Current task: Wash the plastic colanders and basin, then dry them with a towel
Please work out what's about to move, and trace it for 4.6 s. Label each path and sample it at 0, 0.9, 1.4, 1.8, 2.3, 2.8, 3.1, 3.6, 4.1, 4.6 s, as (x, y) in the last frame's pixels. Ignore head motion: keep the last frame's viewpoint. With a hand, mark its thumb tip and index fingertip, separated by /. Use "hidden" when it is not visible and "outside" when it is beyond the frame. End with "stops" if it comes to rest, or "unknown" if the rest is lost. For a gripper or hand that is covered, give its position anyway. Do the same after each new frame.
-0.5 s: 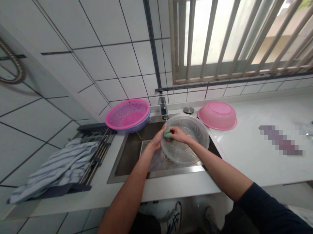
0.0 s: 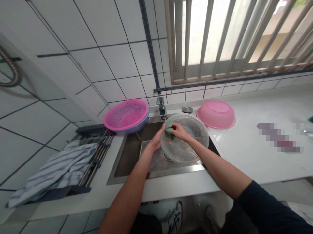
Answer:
green scouring cloth: (169, 131) (168, 134) (168, 134) (167, 137) (168, 130) (171, 129) (166, 143) (166, 147) (166, 149) (168, 150)
right hand: (171, 133)/(168, 132) (170, 134)/(168, 134) (170, 135)/(168, 134) (170, 139)/(168, 138) (170, 135)/(168, 134) (172, 130)/(169, 129) (169, 144)/(168, 144) (170, 147)/(167, 147) (169, 148)/(167, 148) (170, 149)/(170, 149)

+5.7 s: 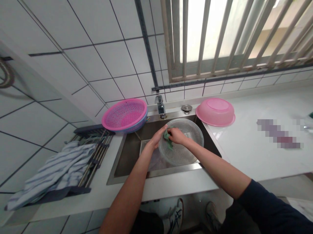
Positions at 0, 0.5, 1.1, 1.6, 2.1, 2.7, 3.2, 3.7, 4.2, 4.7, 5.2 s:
clear plastic basin: (181, 141) (181, 137) (184, 133) (183, 135) (180, 132) (181, 132) (166, 137) (164, 144) stops
green scouring cloth: (167, 137) (168, 141) (169, 130) (169, 131) (165, 138) (164, 136) (172, 123) (171, 129) (170, 127) (170, 132) (169, 134)
left hand: (167, 125)/(172, 129) (162, 123)/(169, 125) (167, 126)/(171, 127) (168, 125)/(173, 127) (165, 124)/(170, 129) (161, 123)/(167, 123) (164, 129)/(162, 124) (163, 136)/(164, 128) stops
right hand: (171, 136)/(167, 137) (172, 141)/(169, 143) (171, 131)/(169, 130) (172, 130)/(169, 128) (168, 138)/(164, 138) (166, 139)/(165, 138) (171, 123)/(171, 123) (174, 130)/(170, 129) (173, 124)/(170, 122) (174, 133)/(166, 129) (166, 134)/(163, 134)

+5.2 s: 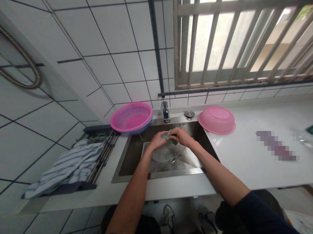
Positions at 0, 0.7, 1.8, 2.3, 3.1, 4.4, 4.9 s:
clear plastic basin: (168, 147) (169, 147) (166, 148) (167, 148) (176, 148) (171, 150) (171, 150)
green scouring cloth: (172, 138) (183, 126) (165, 140) (166, 139) (174, 134) (171, 136) (171, 135)
right hand: (170, 138)/(167, 138) (184, 121)/(184, 117) (166, 141)/(162, 140) (169, 140)/(164, 140) (178, 133)/(177, 133) (175, 136)/(174, 136) (175, 135)/(174, 136)

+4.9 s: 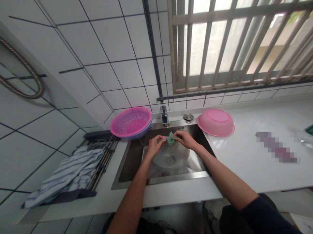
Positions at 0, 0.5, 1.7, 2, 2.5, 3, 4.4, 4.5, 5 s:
clear plastic basin: (171, 153) (172, 150) (168, 152) (167, 148) (168, 148) (167, 147) (171, 154) (169, 152) (171, 150)
left hand: (165, 140)/(164, 139) (165, 140)/(165, 138) (161, 139)/(161, 139) (159, 138)/(160, 139) (160, 138)/(161, 139) (159, 138)/(160, 138) (164, 141)/(165, 140) (162, 139)/(162, 139) (160, 138)/(157, 135)

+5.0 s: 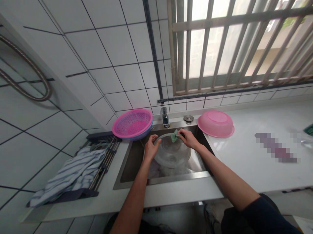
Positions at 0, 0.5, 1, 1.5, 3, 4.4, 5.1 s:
clear plastic basin: (172, 151) (172, 154) (172, 156) (173, 158) (170, 155) stops
green scouring cloth: (175, 136) (172, 141) (170, 141) (169, 140) (171, 139) (170, 139) (174, 138)
left hand: (161, 139)/(158, 137) (167, 142)/(167, 142) (166, 140)/(167, 141) (166, 140)/(166, 141) (163, 139)/(163, 139) (163, 139)/(163, 138) (165, 140)/(166, 139)
right hand: (178, 136)/(178, 136) (175, 140)/(173, 141) (173, 141)/(170, 140) (171, 141)/(168, 140) (175, 138)/(174, 138) stops

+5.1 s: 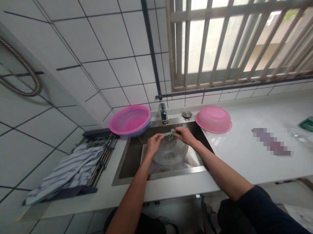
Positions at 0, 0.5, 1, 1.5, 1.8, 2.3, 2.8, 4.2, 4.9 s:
green scouring cloth: (172, 135) (171, 136) (168, 138) (174, 131) (168, 136) (172, 135) (172, 134) (170, 135) (176, 130)
left hand: (163, 136)/(164, 136) (163, 136)/(164, 136) (165, 138)/(166, 138) (159, 135)/(158, 133) (164, 138)/(165, 135) (160, 136)/(161, 134) (160, 136)/(161, 134) (162, 137)/(164, 134) (157, 135)/(157, 130)
right hand: (172, 135)/(172, 135) (173, 136)/(171, 135) (171, 138)/(170, 137) (177, 131)/(176, 129) (172, 135)/(169, 134) (175, 134)/(174, 132) (175, 133)/(174, 131) (174, 135)/(172, 133) (180, 130)/(179, 128)

